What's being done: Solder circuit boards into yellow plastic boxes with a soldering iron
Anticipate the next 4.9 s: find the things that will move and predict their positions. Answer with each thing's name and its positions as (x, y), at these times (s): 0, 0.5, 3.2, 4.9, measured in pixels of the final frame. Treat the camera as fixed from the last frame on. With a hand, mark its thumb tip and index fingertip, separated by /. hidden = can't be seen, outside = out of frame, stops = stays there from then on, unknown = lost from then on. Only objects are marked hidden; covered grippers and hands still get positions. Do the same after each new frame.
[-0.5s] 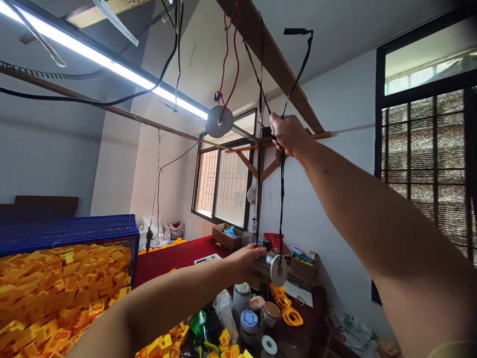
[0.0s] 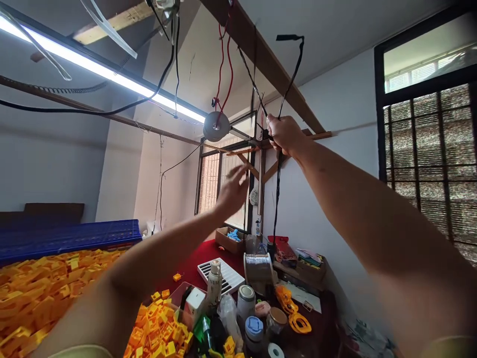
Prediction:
solder wire spool with blue label: (273, 271) (273, 271) (272, 222) (263, 205)
black hanging strap: (282, 128) (285, 120) (284, 137) (273, 126)
left hand: (250, 182)/(255, 170) (264, 106)/(271, 108) (275, 148)/(275, 154) (275, 120)/(264, 133)

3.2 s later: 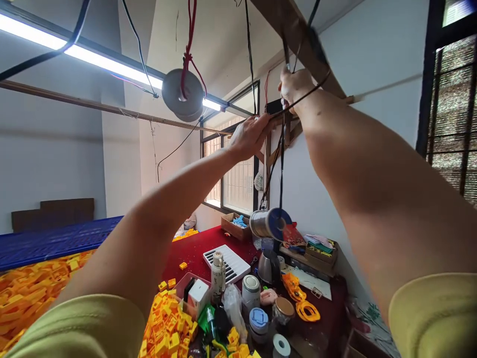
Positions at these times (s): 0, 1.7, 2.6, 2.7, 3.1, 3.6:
solder wire spool with blue label: (270, 224) (259, 201) (269, 195) (278, 192) (293, 190) (251, 191)
black hanging strap: (285, 104) (268, 89) (300, 67) (305, 60) (304, 68) (263, 88)
left hand: (273, 122)/(273, 132) (272, 79)/(256, 102) (296, 64)/(283, 63) (303, 47)/(285, 55) unknown

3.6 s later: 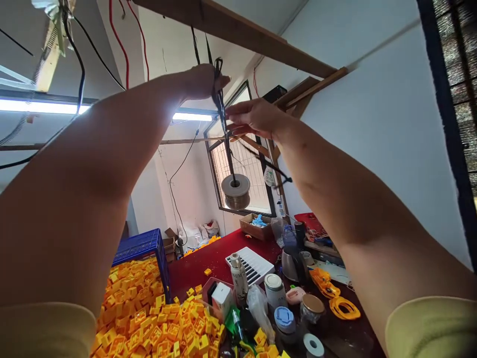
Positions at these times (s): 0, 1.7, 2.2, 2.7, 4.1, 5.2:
solder wire spool with blue label: (236, 192) (250, 191) (224, 169) (232, 164) (237, 167) (234, 172)
black hanging strap: (221, 104) (221, 103) (206, 86) (212, 86) (218, 71) (202, 90)
left hand: (228, 78)/(215, 99) (220, 77)/(227, 89) unknown

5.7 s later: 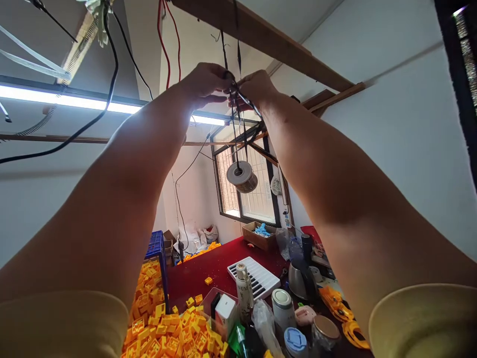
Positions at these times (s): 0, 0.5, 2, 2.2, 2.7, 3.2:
solder wire spool with blue label: (242, 177) (256, 177) (258, 185) (254, 182) (252, 185) (275, 182)
black hanging strap: (234, 92) (228, 97) (236, 94) (231, 97) (237, 102) (257, 101)
left hand: (236, 90)/(232, 78) (220, 83)/(229, 79) (224, 92)/(227, 102) (218, 100)/(221, 107) (242, 138)/(241, 141) (261, 138)/(267, 141)
right hand: (223, 82)/(227, 89) (219, 82)/(224, 87) (260, 82)/(257, 80) (255, 88)/(260, 91) unknown

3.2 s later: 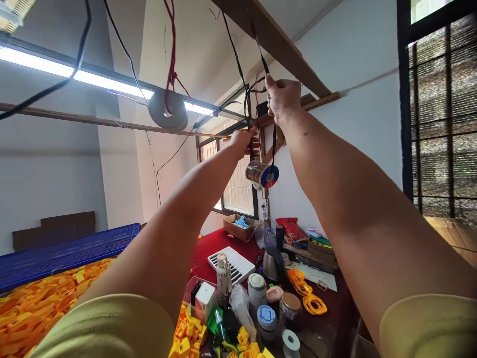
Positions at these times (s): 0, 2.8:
black hanging strap: (253, 92) (243, 66)
left hand: (253, 131)/(258, 135) (259, 167)/(244, 164)
right hand: (258, 77)/(259, 87) (279, 160)/(274, 153)

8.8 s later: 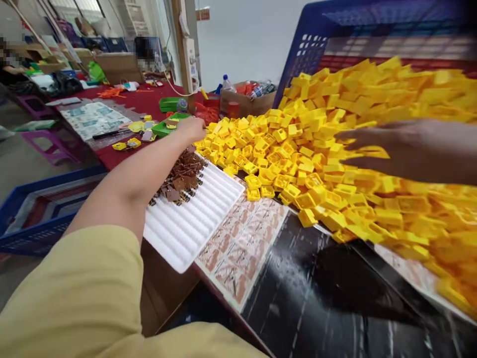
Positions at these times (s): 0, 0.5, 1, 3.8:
pile of yellow plastic boxes: (313, 164) (262, 163) (256, 164) (278, 176)

